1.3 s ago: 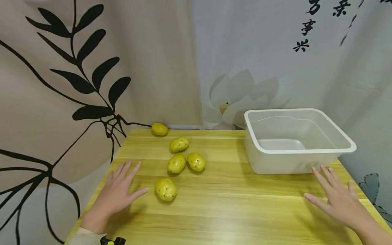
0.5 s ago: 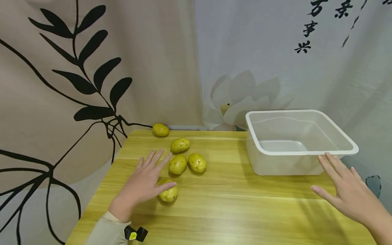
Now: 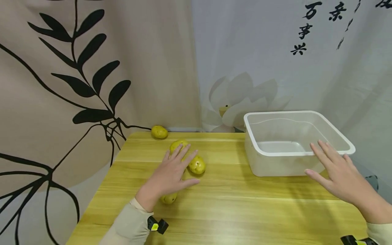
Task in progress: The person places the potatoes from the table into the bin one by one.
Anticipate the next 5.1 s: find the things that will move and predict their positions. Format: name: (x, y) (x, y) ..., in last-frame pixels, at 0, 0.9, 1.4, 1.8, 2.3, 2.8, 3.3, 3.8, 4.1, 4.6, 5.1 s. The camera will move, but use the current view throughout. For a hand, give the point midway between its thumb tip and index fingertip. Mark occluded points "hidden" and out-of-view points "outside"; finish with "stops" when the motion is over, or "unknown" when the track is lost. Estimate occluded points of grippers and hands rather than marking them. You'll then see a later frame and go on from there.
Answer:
white plastic bin: (296, 142) (296, 142) (296, 142) (296, 142) (294, 143) (294, 143) (291, 143) (286, 144) (280, 145) (271, 148) (265, 150)
left hand: (195, 165) (253, 158) (256, 150) (261, 147) (260, 145) unknown
right hand: (305, 158) (306, 131) (309, 126) (312, 125) (315, 126) (316, 126) (313, 125) (307, 125) (301, 125) (290, 125) (284, 127)

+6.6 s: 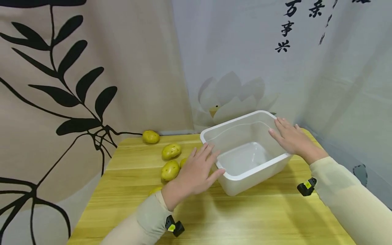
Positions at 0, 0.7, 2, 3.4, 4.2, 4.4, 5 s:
white plastic bin: (248, 151) (252, 151) (248, 156) (244, 158) (243, 160) (243, 161) (245, 166)
left hand: (218, 159) (217, 132) (224, 154) (244, 184) (247, 193) (246, 194) (229, 171)
right hand: (268, 126) (258, 138) (264, 130) (249, 120) (242, 122) unknown

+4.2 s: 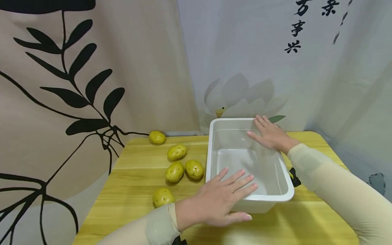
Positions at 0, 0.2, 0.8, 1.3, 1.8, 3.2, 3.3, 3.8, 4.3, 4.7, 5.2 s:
white plastic bin: (246, 165) (246, 167) (249, 172) (250, 177) stops
left hand: (250, 200) (248, 202) (231, 176) (220, 156) (220, 161) (201, 158) (197, 158) (184, 175) (175, 190) (170, 200) (170, 204)

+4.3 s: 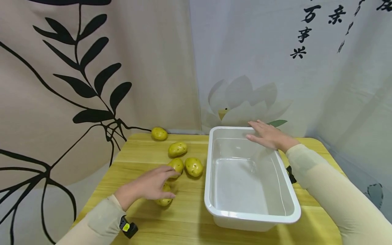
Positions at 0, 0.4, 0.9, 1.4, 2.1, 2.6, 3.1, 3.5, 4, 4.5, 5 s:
yellow potato: (163, 195) (164, 195) (165, 197) (166, 196) (166, 194) (166, 190) (171, 185) (176, 178) (193, 173) (225, 169) (247, 166)
left hand: (175, 185) (168, 195) (168, 199) (172, 200) (170, 196) (171, 192) (178, 187) (183, 181) (200, 178) (230, 175) (249, 174)

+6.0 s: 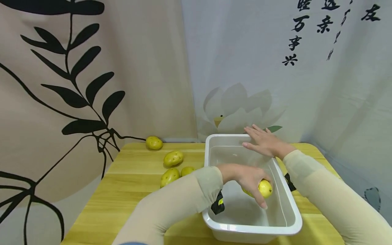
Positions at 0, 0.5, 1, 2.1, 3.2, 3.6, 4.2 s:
yellow potato: (261, 189) (262, 194) (261, 196) (234, 220) stops
left hand: (263, 200) (265, 206) (264, 207) (263, 204) (262, 202) (262, 200) (260, 186)

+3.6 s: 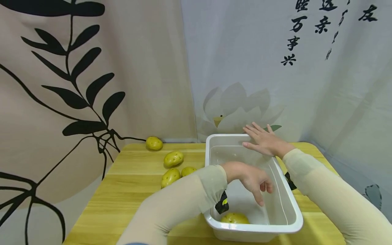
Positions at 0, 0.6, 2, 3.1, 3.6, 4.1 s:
left hand: (262, 198) (260, 185) (197, 149) (190, 175) (192, 180) (196, 179)

